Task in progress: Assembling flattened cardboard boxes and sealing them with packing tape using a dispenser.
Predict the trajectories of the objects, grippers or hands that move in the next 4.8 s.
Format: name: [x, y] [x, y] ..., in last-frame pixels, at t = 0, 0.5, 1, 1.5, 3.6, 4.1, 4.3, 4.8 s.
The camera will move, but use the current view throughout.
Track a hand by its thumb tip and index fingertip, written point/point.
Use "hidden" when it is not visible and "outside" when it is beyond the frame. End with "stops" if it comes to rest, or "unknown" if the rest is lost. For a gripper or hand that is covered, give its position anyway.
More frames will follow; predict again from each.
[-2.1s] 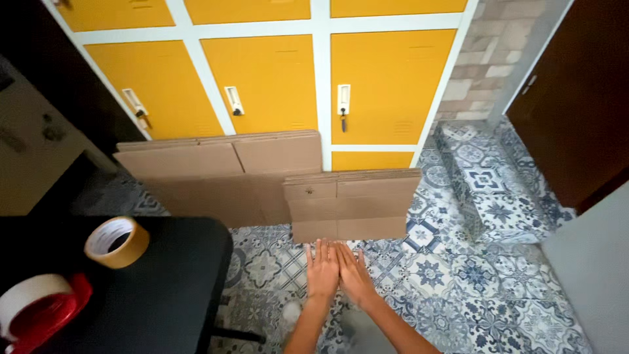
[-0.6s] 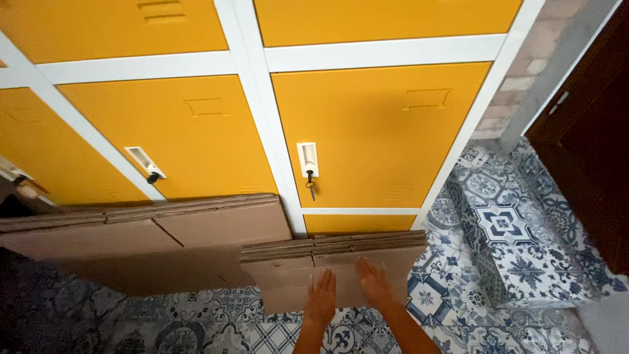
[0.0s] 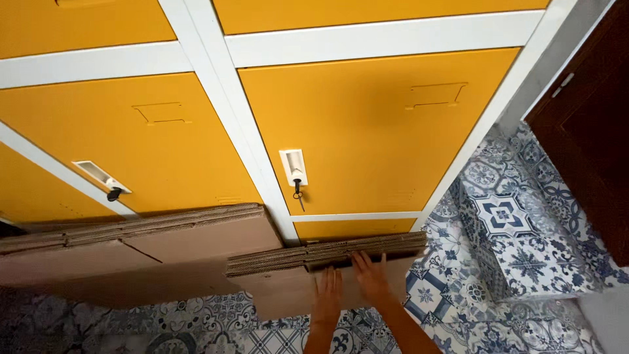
left hand: [334, 292]/[339, 267] [336, 290]/[337, 291] [338, 298]/[337, 288] [333, 315]/[336, 310] unknown
right hand: [363, 280]/[350, 257] [374, 276]/[361, 256] [373, 274]/[359, 254] [375, 283]/[363, 270] unknown

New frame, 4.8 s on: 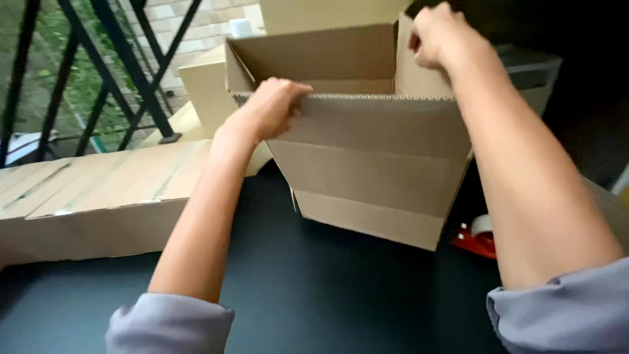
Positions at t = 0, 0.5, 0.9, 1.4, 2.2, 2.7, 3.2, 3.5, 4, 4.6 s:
brown cardboard box: [359, 138] [336, 180] [325, 188] [325, 179] [378, 194] [334, 195] [343, 189] [346, 188] [341, 201] [340, 208]
left hand: [285, 109]/[309, 93] [247, 134]/[276, 121] [231, 138]/[242, 132] [267, 101]/[252, 115] [254, 118]/[259, 114] [261, 144]/[256, 129] [253, 135]/[251, 136] [276, 128]/[268, 122] [270, 156]/[264, 138] [273, 173]/[262, 143]
right hand: [426, 50]/[412, 49] [419, 88]/[410, 94] [414, 96]/[413, 74] [389, 91]/[385, 79] [449, 82]/[471, 88] [395, 103]/[406, 105] [414, 100]/[406, 77] [414, 107]/[422, 93] [406, 119]/[405, 102] [398, 165]/[395, 120]

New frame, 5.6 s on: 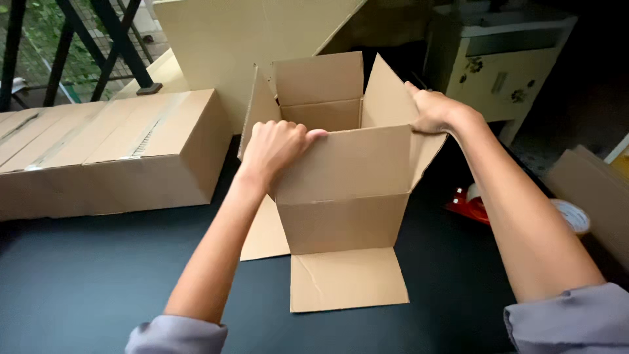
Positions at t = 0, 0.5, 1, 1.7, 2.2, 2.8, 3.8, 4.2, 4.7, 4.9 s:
brown cardboard box: [336, 177] [336, 184] [335, 183] [331, 173] [326, 183] [332, 191] stops
left hand: [324, 137]/[297, 149] [315, 142]/[297, 159] [322, 150]/[305, 160] [300, 93]/[304, 63] [308, 110]/[308, 109] [321, 144]/[311, 129] [256, 98]/[244, 79] [281, 98]/[278, 102] [333, 134]/[308, 121] [338, 147]/[317, 128]
right hand: [406, 132]/[410, 85] [387, 136]/[377, 107] [356, 180]/[354, 157] [353, 181]/[350, 163] [355, 183]/[352, 162] [421, 137]/[429, 88] [344, 156]/[349, 140] stops

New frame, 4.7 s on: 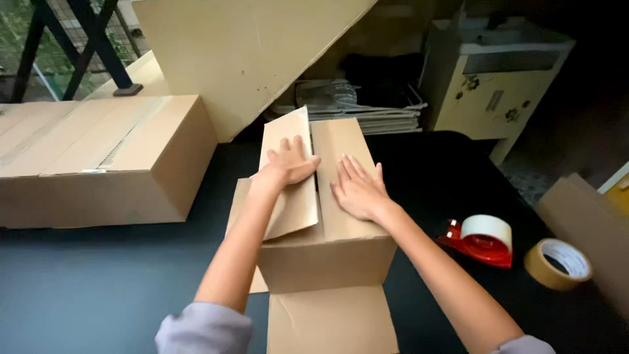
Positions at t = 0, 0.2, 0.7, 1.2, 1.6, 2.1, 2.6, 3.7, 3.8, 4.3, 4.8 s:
brown cardboard box: [322, 211] [321, 218] [320, 218] [322, 217] [322, 215] [309, 232] [288, 224] [325, 222] stops
left hand: [323, 156]/[297, 138] [328, 171]/[306, 147] [294, 167]/[299, 163] [295, 169]/[295, 159] [256, 180]/[279, 165] [258, 230]/[270, 212] [308, 256]/[297, 234] [273, 183]/[252, 172] [273, 184]/[259, 172] [317, 196]/[310, 174] [314, 198]/[309, 175]
right hand: [335, 182]/[338, 163] [337, 182]/[340, 162] [338, 180]/[360, 160] [309, 176]/[356, 154] [306, 171]/[349, 148] [296, 182]/[314, 156] [267, 195]/[267, 165] [375, 182]/[392, 168] [376, 185]/[393, 169] [340, 202]/[347, 180] [390, 198]/[393, 177]

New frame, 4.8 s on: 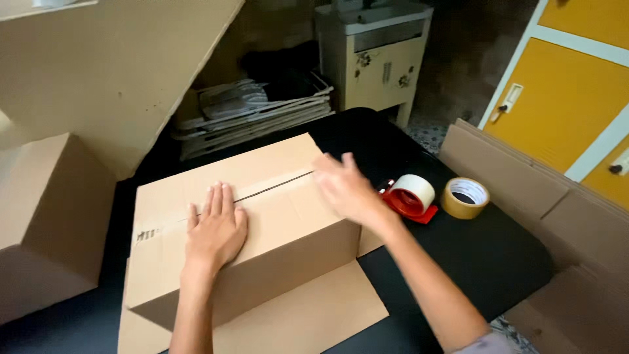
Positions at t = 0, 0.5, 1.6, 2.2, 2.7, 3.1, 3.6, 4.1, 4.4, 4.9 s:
brown cardboard box: [251, 236] [253, 233] [265, 245] [265, 245] [265, 245] [265, 245] [265, 245] [265, 245] [267, 239] [260, 242]
red tape dispenser with clear tape: [409, 199] [407, 194] [262, 184] [197, 185] [154, 209] [149, 226] [154, 223] stops
left hand: [240, 210]/[229, 188] [240, 210]/[228, 189] [223, 189]/[230, 203] [177, 207]/[184, 210] [127, 241]/[135, 253] [135, 248]/[144, 259] [127, 247]/[135, 260] [151, 256]/[161, 270] [88, 242]/[139, 223] [65, 264]/[152, 220]
right hand: [314, 186]/[312, 165] [407, 192]/[409, 166] [281, 181]/[278, 147] [236, 170]/[171, 131] [184, 200]/[150, 170] [179, 209]/[137, 189] [183, 212]/[147, 184] [180, 212]/[146, 188] stops

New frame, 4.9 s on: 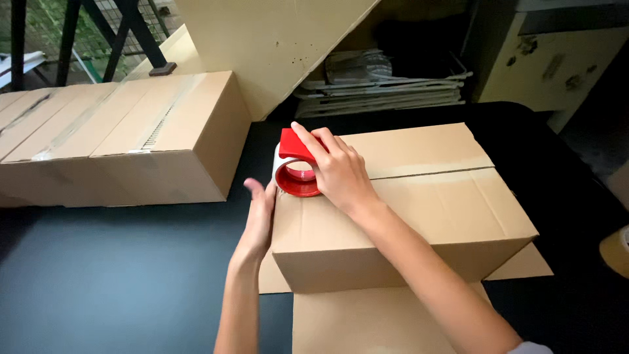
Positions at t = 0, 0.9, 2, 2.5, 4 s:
brown cardboard box: [398, 212] [394, 217] [385, 215] [374, 217] [354, 219]
red tape dispenser with clear tape: [299, 163] [338, 163] [508, 183] [524, 182] [506, 207]
left hand: [244, 173]/[296, 160] [312, 207]/[269, 148] [325, 153]/[308, 139] [510, 145]/[484, 153] [521, 154]/[472, 149]
right hand: [310, 162]/[296, 130] [360, 162]/[332, 122] [502, 183]/[529, 153] [528, 188]/[541, 156] [516, 211]/[510, 171]

